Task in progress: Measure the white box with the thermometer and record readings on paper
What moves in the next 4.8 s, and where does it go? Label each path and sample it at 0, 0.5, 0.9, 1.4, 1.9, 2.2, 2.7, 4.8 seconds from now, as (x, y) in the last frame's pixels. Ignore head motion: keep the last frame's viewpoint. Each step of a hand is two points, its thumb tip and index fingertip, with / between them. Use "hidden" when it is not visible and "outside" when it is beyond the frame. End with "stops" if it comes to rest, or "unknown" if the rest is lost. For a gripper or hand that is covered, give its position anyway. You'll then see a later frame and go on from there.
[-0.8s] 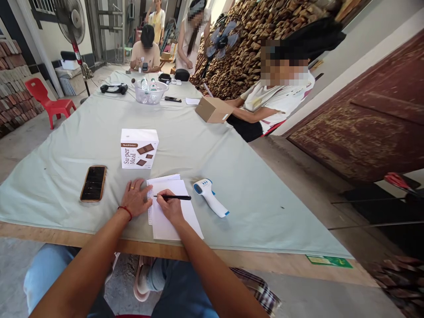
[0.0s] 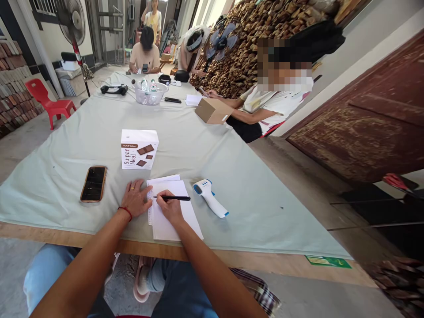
white and blue infrared thermometer: (209, 197) (209, 197) (209, 197) (209, 197) (209, 197) (206, 193) (190, 181) (165, 178)
right hand: (158, 197)/(158, 198) (159, 196)/(158, 198) (161, 195)/(160, 197) (167, 192)/(159, 185) (185, 191)/(175, 182) (202, 197)/(212, 196) (184, 184)/(186, 181) (155, 183)/(156, 188)

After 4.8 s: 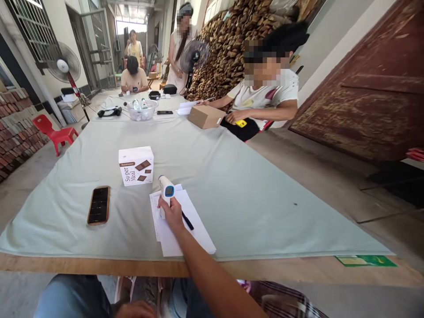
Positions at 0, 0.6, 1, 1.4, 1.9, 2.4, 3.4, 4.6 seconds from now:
white and blue infrared thermometer: (166, 193) (164, 191) (154, 188) (149, 181) (150, 183) (150, 181) (150, 181) (178, 214)
white Super Meal box: (136, 166) (142, 165) (135, 174) (139, 174) (140, 174) (140, 174) (140, 174) (131, 165)
right hand: (159, 197)/(161, 202) (156, 198)/(157, 202) (147, 196)/(150, 199) (143, 185)/(146, 191) (144, 184)/(145, 189) (144, 184)/(146, 191) (144, 184)/(145, 189) (172, 214)/(172, 222)

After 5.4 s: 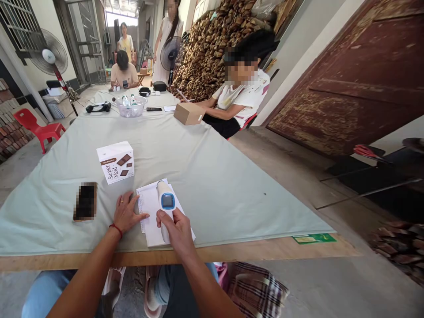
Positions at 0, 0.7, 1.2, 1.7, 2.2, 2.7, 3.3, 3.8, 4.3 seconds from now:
black pen: (166, 205) (166, 205) (166, 205) (162, 192) (169, 208) (163, 205) stops
white and blue infrared thermometer: (166, 206) (197, 191) (201, 198) stops
right hand: (158, 210)/(161, 220) (193, 195)/(199, 190) (175, 196)/(177, 194) (165, 197)/(157, 192) (152, 202)/(149, 200) (148, 207)/(148, 207) stops

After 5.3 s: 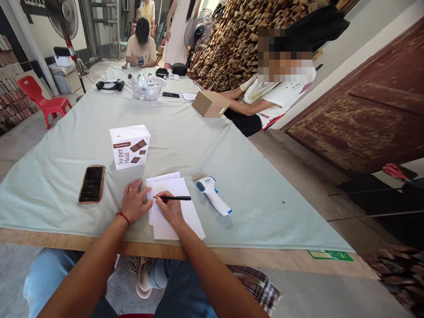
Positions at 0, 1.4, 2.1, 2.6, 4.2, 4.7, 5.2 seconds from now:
white and blue infrared thermometer: (213, 194) (213, 194) (213, 194) (213, 194) (193, 189) (159, 189) (147, 189)
white Super Meal box: (130, 148) (130, 148) (130, 148) (130, 148) (129, 146) (133, 159) (135, 162)
left hand: (150, 200)/(151, 190) (150, 200)/(151, 190) (150, 200)/(150, 190) (149, 200)/(150, 189) (126, 156)/(110, 143) (120, 167)/(121, 165) (123, 170)/(123, 167)
right hand: (157, 197)/(156, 198) (158, 197)/(157, 198) (165, 192)/(161, 189) (175, 191)/(165, 186) (183, 196)/(179, 192) (151, 195)/(154, 204) (140, 191)/(143, 197)

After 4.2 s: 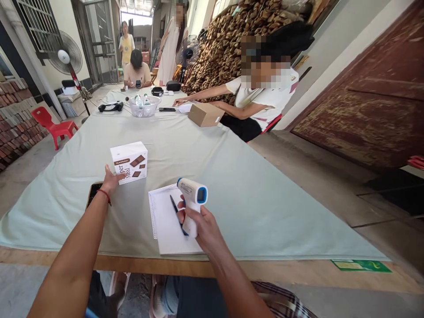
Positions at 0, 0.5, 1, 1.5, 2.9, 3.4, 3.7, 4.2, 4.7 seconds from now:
white and blue infrared thermometer: (192, 201) (159, 202) (149, 202) (148, 201) (150, 202) (197, 209) (201, 213) (203, 207) (201, 196)
white Super Meal box: (130, 163) (134, 174) (137, 177) (137, 176) (138, 176) (137, 175) (131, 163) stops
left hand: (128, 171)/(113, 161) (123, 182)/(124, 180) (126, 185)/(126, 182) (125, 184)/(127, 181) (127, 185)/(126, 180) (131, 188)/(124, 178) (128, 175)/(121, 168) (148, 206)/(144, 195) (153, 211)/(146, 196)
right hand: (183, 208)/(180, 204) (153, 209)/(156, 217) (143, 205)/(146, 210) (141, 205)/(144, 210) (144, 206)/(146, 212) (186, 212)/(184, 221) (192, 215)/(189, 225) (193, 210)/(193, 217) (196, 201)/(199, 196)

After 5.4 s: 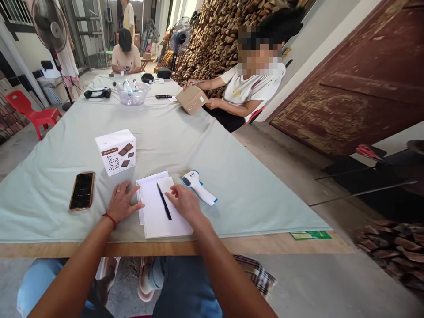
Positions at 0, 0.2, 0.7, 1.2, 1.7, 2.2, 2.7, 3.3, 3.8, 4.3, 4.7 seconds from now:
black pen: (164, 201) (163, 199) (157, 195) (163, 201) stops
right hand: (169, 192)/(171, 190) (161, 196)/(161, 189) (156, 190)/(154, 183) (148, 199)/(146, 197) (148, 200)/(147, 201) stops

